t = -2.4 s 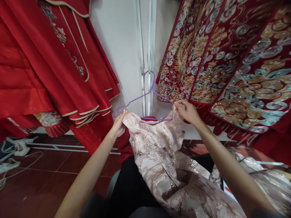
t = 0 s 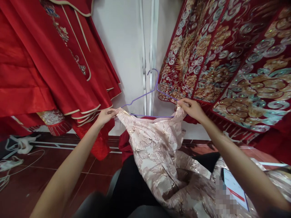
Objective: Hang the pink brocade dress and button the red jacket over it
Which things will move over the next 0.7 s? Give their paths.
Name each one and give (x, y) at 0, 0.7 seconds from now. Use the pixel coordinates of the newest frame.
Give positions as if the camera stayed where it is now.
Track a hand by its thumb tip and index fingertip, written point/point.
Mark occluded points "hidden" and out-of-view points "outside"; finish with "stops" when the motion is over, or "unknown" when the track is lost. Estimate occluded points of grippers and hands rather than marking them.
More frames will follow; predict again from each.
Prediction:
left hand: (120, 112)/(119, 112) (128, 112)/(125, 108)
right hand: (179, 103)/(178, 104) (186, 110)/(183, 110)

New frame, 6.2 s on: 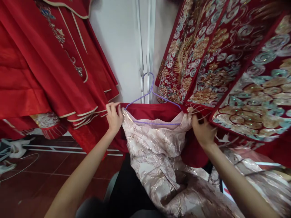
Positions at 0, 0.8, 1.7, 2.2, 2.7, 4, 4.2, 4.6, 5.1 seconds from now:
red jacket with gold clasps: (157, 115) (161, 124) (157, 133) (156, 133) (156, 133) (155, 131) stops
left hand: (120, 108)/(119, 104) (142, 123)/(142, 119) (147, 126)/(145, 123) (148, 126)/(148, 123) (150, 126)/(152, 125) (137, 139)/(136, 137) (132, 136)/(128, 133) (132, 137)/(130, 132) (133, 135)/(132, 132)
right hand: (192, 117)/(191, 115) (156, 124)/(156, 123) (155, 127)/(153, 123) (152, 124)/(149, 121) (152, 124)/(153, 122) (148, 149)/(142, 144) (145, 146)/(143, 144) (137, 135)/(134, 132) (136, 132)/(133, 131)

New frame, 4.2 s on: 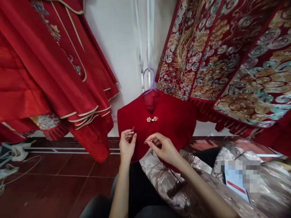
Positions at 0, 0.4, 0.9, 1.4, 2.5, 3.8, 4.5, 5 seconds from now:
left hand: (135, 134)/(131, 131) (135, 134)/(133, 129) (136, 132)/(135, 129) (130, 147)/(129, 143) (137, 150)/(134, 146) (137, 151)/(134, 147) (138, 150)/(138, 149) (134, 135)/(135, 134)
right hand: (149, 143)/(147, 140) (140, 132)/(137, 129) (139, 129)/(136, 128) (151, 142)/(147, 141) (139, 145)/(138, 143) (144, 143)/(142, 142) (141, 149)/(141, 146) (149, 157)/(147, 153)

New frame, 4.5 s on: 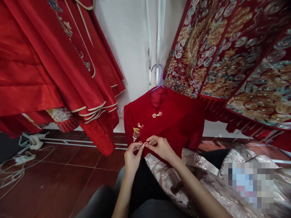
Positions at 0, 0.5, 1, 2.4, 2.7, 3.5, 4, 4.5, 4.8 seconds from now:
pink brocade dress: (173, 185) (173, 185) (173, 185) (173, 185) (173, 185) (173, 185) (173, 185) (176, 160) (172, 161)
red jacket with gold clasps: (163, 125) (163, 125) (164, 125) (169, 126) (167, 105) (171, 103) (171, 112) (133, 138) (133, 138)
left hand: (144, 146)/(143, 145) (139, 131)/(141, 130) (140, 128)/(142, 128) (156, 116)/(155, 116) (136, 112)/(136, 115) (132, 107)/(132, 107) (127, 111)/(127, 113) (132, 101)/(132, 101) (125, 115)/(126, 115)
right hand: (147, 145)/(146, 142) (154, 152)/(152, 149) (155, 152)/(153, 148) (158, 113)/(157, 106) (168, 115)/(178, 106) (189, 103)/(197, 97) (189, 110)/(189, 111) (200, 103)/(195, 100) (203, 111)/(201, 107)

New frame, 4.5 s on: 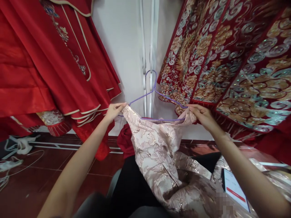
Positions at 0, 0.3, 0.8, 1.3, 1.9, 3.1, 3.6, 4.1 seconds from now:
left hand: (126, 105)/(126, 105) (119, 119)/(120, 119) (125, 112)/(130, 112) (128, 106)/(130, 111) (130, 108)/(131, 112) (118, 118)/(119, 117) (120, 112)/(120, 111) (130, 109)/(125, 105)
right hand: (190, 108)/(187, 106) (194, 116)/(192, 112) (185, 128)/(183, 126) (198, 123)/(197, 122) (194, 109)/(192, 107) (177, 101)/(178, 103) (177, 102)/(178, 103) (185, 108)/(185, 107)

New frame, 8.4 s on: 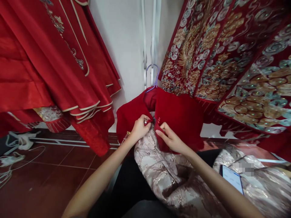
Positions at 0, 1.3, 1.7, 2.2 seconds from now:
right hand: (157, 130)/(159, 131) (159, 117)/(154, 114) (158, 117)/(154, 114) (158, 119)/(154, 116)

